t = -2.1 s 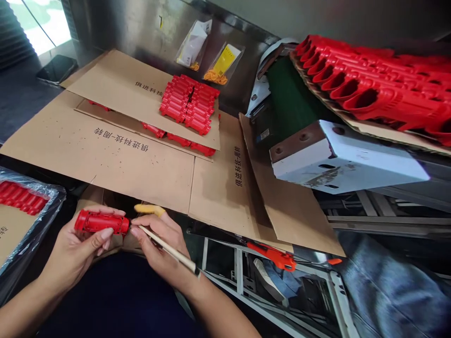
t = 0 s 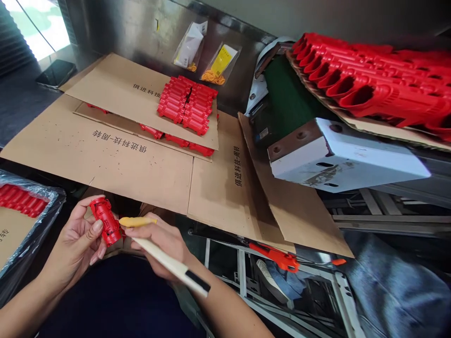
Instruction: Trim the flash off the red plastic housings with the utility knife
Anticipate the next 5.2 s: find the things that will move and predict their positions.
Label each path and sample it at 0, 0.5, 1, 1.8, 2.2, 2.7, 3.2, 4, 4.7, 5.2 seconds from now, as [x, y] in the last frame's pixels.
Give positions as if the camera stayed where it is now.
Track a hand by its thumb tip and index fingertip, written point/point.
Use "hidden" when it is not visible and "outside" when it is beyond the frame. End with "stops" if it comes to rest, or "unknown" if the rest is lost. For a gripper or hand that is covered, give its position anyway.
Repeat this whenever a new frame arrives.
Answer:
cream utility knife: [169, 263] [172, 237] [171, 260] [168, 242] [165, 222] [150, 220] [166, 262] [165, 275] [163, 282] [195, 252]
red plastic housing: [106, 221] [104, 220] [104, 219] [107, 218] [107, 223] [105, 223] [103, 222] [104, 222] [108, 222] [113, 228]
left hand: [107, 216]/[104, 199] [105, 222]/[99, 195] [103, 223]/[97, 195] [108, 217]/[103, 194] [112, 226]/[104, 199] [111, 230]/[103, 211] [103, 222]/[97, 197] [104, 219]/[103, 197] [102, 217]/[110, 200] [108, 225]/[113, 201]
right hand: [131, 242]/[124, 236] [136, 227]/[131, 218] [132, 243]/[127, 232] [132, 230]/[128, 223] [138, 219]/[132, 214] [140, 218]/[134, 215] [129, 243]/[121, 230] [145, 232]/[134, 220] [119, 264]/[108, 251] [151, 231]/[143, 221]

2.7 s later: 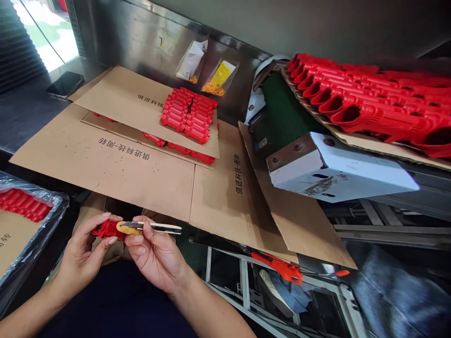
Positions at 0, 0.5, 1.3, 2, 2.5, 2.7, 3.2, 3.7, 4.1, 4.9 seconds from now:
cream utility knife: [154, 227] [170, 269] [168, 282] [167, 290] [198, 259] [171, 266] [168, 268] [168, 269] [171, 274] [179, 251]
red plastic housing: [109, 229] [108, 228] [108, 228] [111, 229] [116, 235] [122, 241] [123, 242] [122, 242] [122, 242] [122, 250]
left hand: [114, 237]/[107, 218] [107, 228]/[102, 203] [109, 226]/[108, 203] [106, 223]/[114, 206] [112, 231]/[117, 207] [118, 238]/[118, 220] [122, 238]/[117, 222] [121, 238]/[117, 223] [123, 238]/[117, 223] [122, 242]/[123, 223]
right hand: [144, 225]/[137, 222] [133, 250]/[126, 237] [148, 239]/[138, 227] [123, 271]/[113, 257] [154, 238]/[147, 228] [138, 244]/[130, 233] [134, 244]/[127, 234] [134, 244]/[126, 235] [137, 246]/[128, 238] [140, 239]/[134, 234]

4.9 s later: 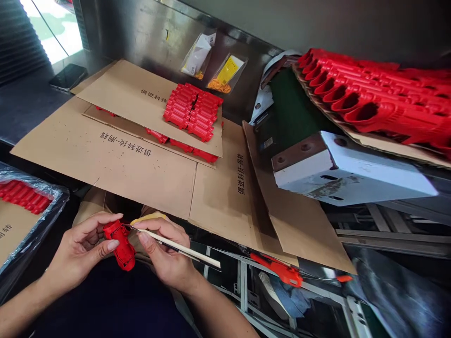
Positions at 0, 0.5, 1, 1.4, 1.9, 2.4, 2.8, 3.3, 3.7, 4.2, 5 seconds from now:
cream utility knife: [178, 248] [185, 243] [159, 236] [162, 233] [171, 235] [155, 226] [223, 223] [224, 230] [223, 245] [209, 222] [174, 231]
red plastic housing: [120, 244] [118, 242] [119, 236] [118, 236] [118, 237] [119, 234] [117, 228] [61, 111] [54, 116] stops
red plastic housing: [175, 120] [175, 120] [175, 120] [175, 120] [175, 120] [175, 120] [175, 120] [175, 120] [178, 118] [146, 212] [125, 216]
left hand: [121, 236]/[122, 217] [119, 234]/[120, 215] [120, 241]/[130, 220] [119, 239]/[116, 215] [113, 228]/[116, 207] [119, 235]/[117, 212] [109, 216]/[116, 198] [71, 111]/[67, 112] [172, 114]/[173, 119] [145, 215]/[145, 210] [117, 222]/[110, 207]
right hand: [139, 234]/[132, 228] [145, 231]/[137, 231] [131, 229]/[129, 238] [137, 234]/[140, 242] [137, 240]/[141, 249] [129, 222]/[127, 230] [165, 235]/[173, 248] [184, 224]/[187, 231] [184, 226]/[182, 244] [172, 218]/[166, 217] [144, 225]/[141, 228]

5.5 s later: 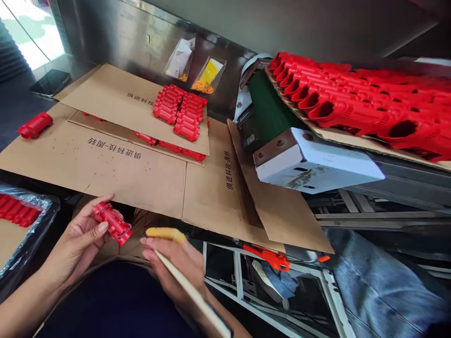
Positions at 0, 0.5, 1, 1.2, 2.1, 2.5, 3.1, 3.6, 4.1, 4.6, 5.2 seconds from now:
cream utility knife: [190, 291] [168, 280] [168, 282] [161, 287] [165, 315] [166, 282] [167, 284] [168, 282] [167, 285] [169, 269] [163, 229]
left hand: [109, 220]/[112, 199] [108, 216]/[109, 204] [113, 214]/[123, 205] [118, 216]/[128, 209] [118, 215]/[130, 211] [107, 224]/[95, 213] [109, 228]/[96, 218] [103, 225]/[94, 217] unknown
right hand: [144, 249]/[141, 245] [129, 260]/[123, 249] [124, 264]/[116, 257] [119, 271]/[107, 264] [118, 288]/[105, 284] [132, 251]/[128, 240] [134, 249]/[129, 241] [135, 251]/[132, 244] [134, 251]/[130, 246] [133, 244]/[128, 240] [136, 233]/[137, 227]

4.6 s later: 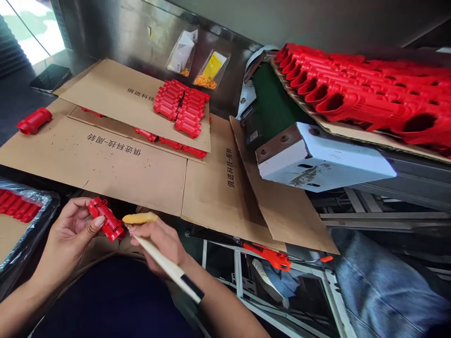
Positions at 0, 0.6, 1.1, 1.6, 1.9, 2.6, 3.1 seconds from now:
cream utility knife: [166, 266] [161, 225] [173, 250] [152, 265] [152, 266] [170, 260] [164, 228]
red plastic housing: [106, 219] [104, 220] [102, 218] [105, 223] [105, 222] [111, 231] [95, 231]
left hand: [104, 215]/[97, 204] [104, 220]/[97, 207] [99, 218]/[91, 207] [109, 228]/[103, 224] [111, 227]/[105, 224] [107, 228]/[101, 211] [105, 237]/[109, 212]
right hand: [131, 240]/[126, 236] [134, 228]/[136, 223] [132, 250]/[131, 244] [117, 239]/[113, 231] [118, 238]/[113, 230] [133, 231]/[131, 226] [120, 225]/[125, 233]

